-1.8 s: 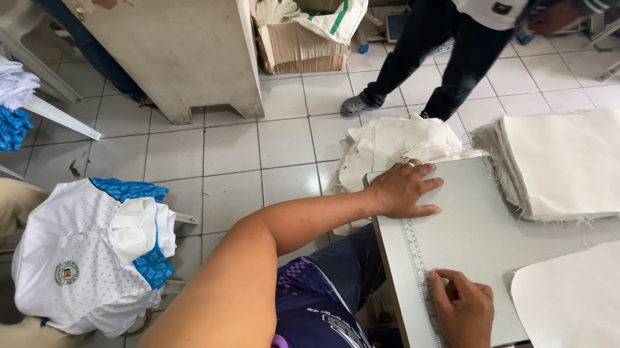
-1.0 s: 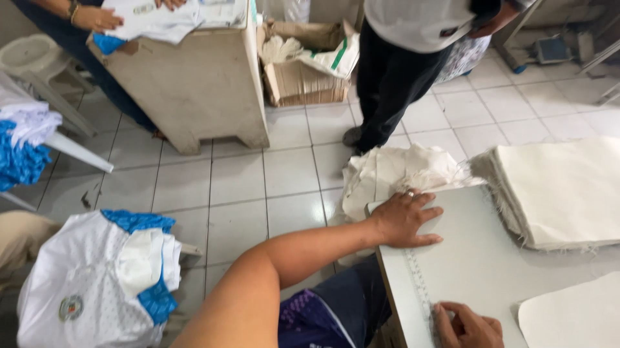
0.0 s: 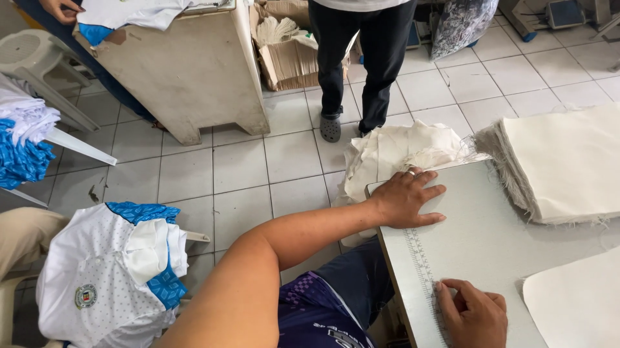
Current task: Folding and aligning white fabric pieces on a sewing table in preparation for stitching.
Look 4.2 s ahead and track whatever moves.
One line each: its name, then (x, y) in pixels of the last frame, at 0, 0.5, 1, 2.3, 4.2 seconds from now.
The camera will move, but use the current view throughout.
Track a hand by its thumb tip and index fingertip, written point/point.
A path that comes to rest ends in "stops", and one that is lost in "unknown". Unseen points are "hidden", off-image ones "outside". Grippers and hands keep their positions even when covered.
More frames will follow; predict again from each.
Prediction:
white fabric piece: (572, 162) (572, 162) (590, 153) (613, 157) (464, 280)
left hand: (441, 220)/(443, 190) (549, 203)/(554, 181) (586, 211)/(563, 189) (560, 192)/(558, 180) unknown

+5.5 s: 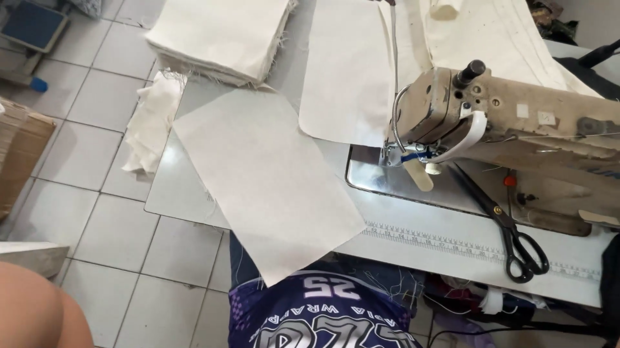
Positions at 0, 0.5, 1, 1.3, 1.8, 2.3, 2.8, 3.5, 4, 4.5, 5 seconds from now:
white fabric piece: (268, 182) (268, 182) (268, 182) (275, 190) (306, 210) (299, 212) (292, 209) (289, 211) stops

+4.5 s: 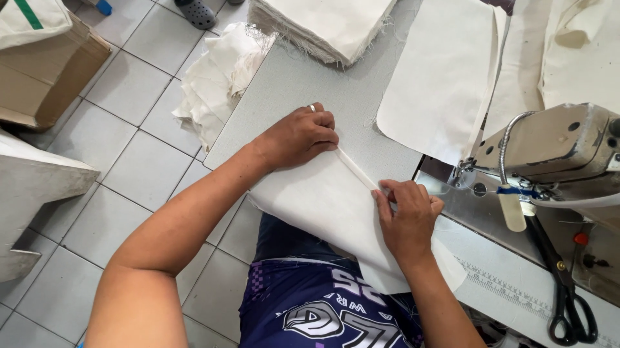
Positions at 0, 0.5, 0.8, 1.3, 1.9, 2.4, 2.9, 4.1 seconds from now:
white fabric piece: (339, 211) (341, 211) (341, 209) (343, 213) (379, 206) (386, 202) (391, 203) (386, 209)
left hand: (334, 144)/(333, 144) (332, 142)/(332, 144) (331, 136)/(334, 142) (345, 154)/(341, 156) (438, 230)/(451, 195) (445, 223)/(455, 188) (452, 217)/(458, 183) (406, 304)/(390, 306)
right hand: (378, 189)/(382, 186) (382, 192)/(382, 192) (386, 203)/(382, 196) (389, 219)/(379, 210) (465, 210)/(459, 187) (470, 196)/(463, 177) (472, 198)/(468, 175) (384, 331)/(392, 342)

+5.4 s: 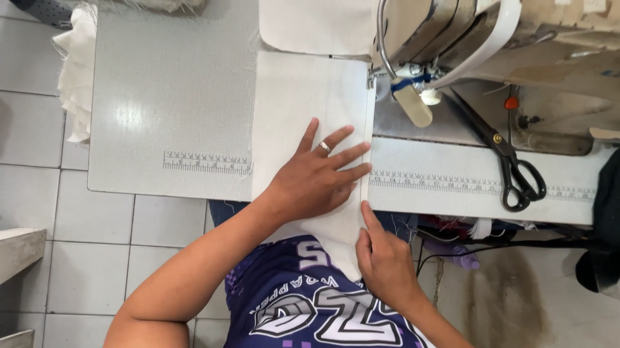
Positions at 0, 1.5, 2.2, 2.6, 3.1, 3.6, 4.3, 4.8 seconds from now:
white fabric piece: (310, 150) (316, 113) (315, 115) (315, 116) (312, 106) (315, 72) (317, 41) (317, 28)
left hand: (353, 184)/(369, 171) (358, 141)/(371, 113) (358, 143)/(371, 115) (359, 177)/(367, 170) (350, 196)/(360, 181) (353, 163)/(364, 144) (355, 122)/(368, 101) (357, 110)/(371, 59)
right hand: (363, 236)/(364, 205) (379, 197)/(389, 170) (376, 211)/(379, 187) (362, 221)/(367, 200) (364, 207)/(361, 207) (370, 173)/(366, 171) (365, 149)/(367, 136) (365, 118)/(371, 102)

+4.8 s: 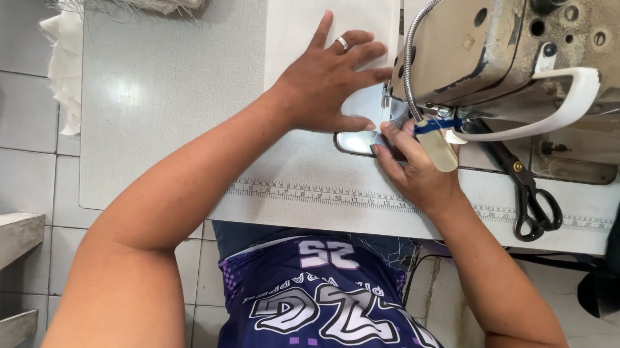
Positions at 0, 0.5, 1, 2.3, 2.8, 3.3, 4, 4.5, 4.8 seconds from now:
white fabric piece: (329, 39) (325, 25) (322, 11) stops
white fabric piece: hidden hidden outside outside (251, 154) (259, 196) (262, 204) (266, 195) (258, 201)
left hand: (368, 130)/(388, 74) (373, 110)/(396, 59) (334, 41)/outside outside (294, 176)/(290, 137) (323, 244)/(288, 190) (230, 138)/(167, 87) (257, 132)/(265, 130) (241, 132)/(249, 129)
right hand: (377, 141)/(384, 125) (378, 139)/(390, 111) (385, 138)/(393, 130) (390, 142)/(394, 134) (392, 144)/(394, 139) (313, 175)/(335, 147) (309, 188)/(330, 151) (307, 190)/(327, 157) (315, 185)/(317, 169)

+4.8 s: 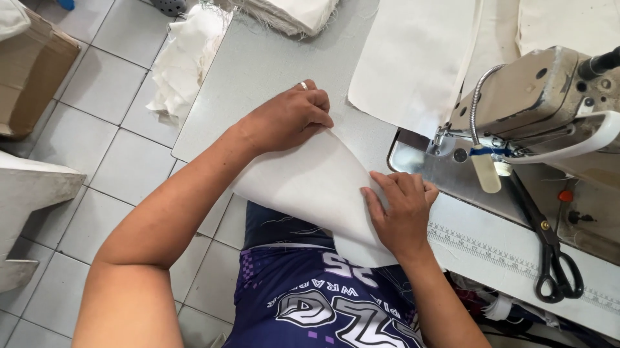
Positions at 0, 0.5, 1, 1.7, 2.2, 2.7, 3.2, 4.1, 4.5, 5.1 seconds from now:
white fabric piece: (320, 186) (317, 189) (318, 194) (317, 197) (320, 201) (346, 178) (362, 176) (369, 176) stops
left hand: (324, 127)/(330, 127) (319, 121)/(324, 125) (325, 143)/(321, 142) (320, 148)/(323, 146) (324, 155)/(322, 157) (396, 210)/(414, 173) (411, 203)/(426, 166) (424, 192)/(431, 156) (426, 188)/(433, 150) (424, 181)/(436, 153)
right hand: (367, 188)/(372, 175) (379, 191)/(367, 183) (370, 199)/(371, 203) (367, 193)/(366, 191) (374, 210)/(363, 203) (422, 202)/(420, 199) (444, 170)/(435, 152) (442, 167)/(443, 141) (441, 167)/(445, 143) (385, 270)/(409, 249)

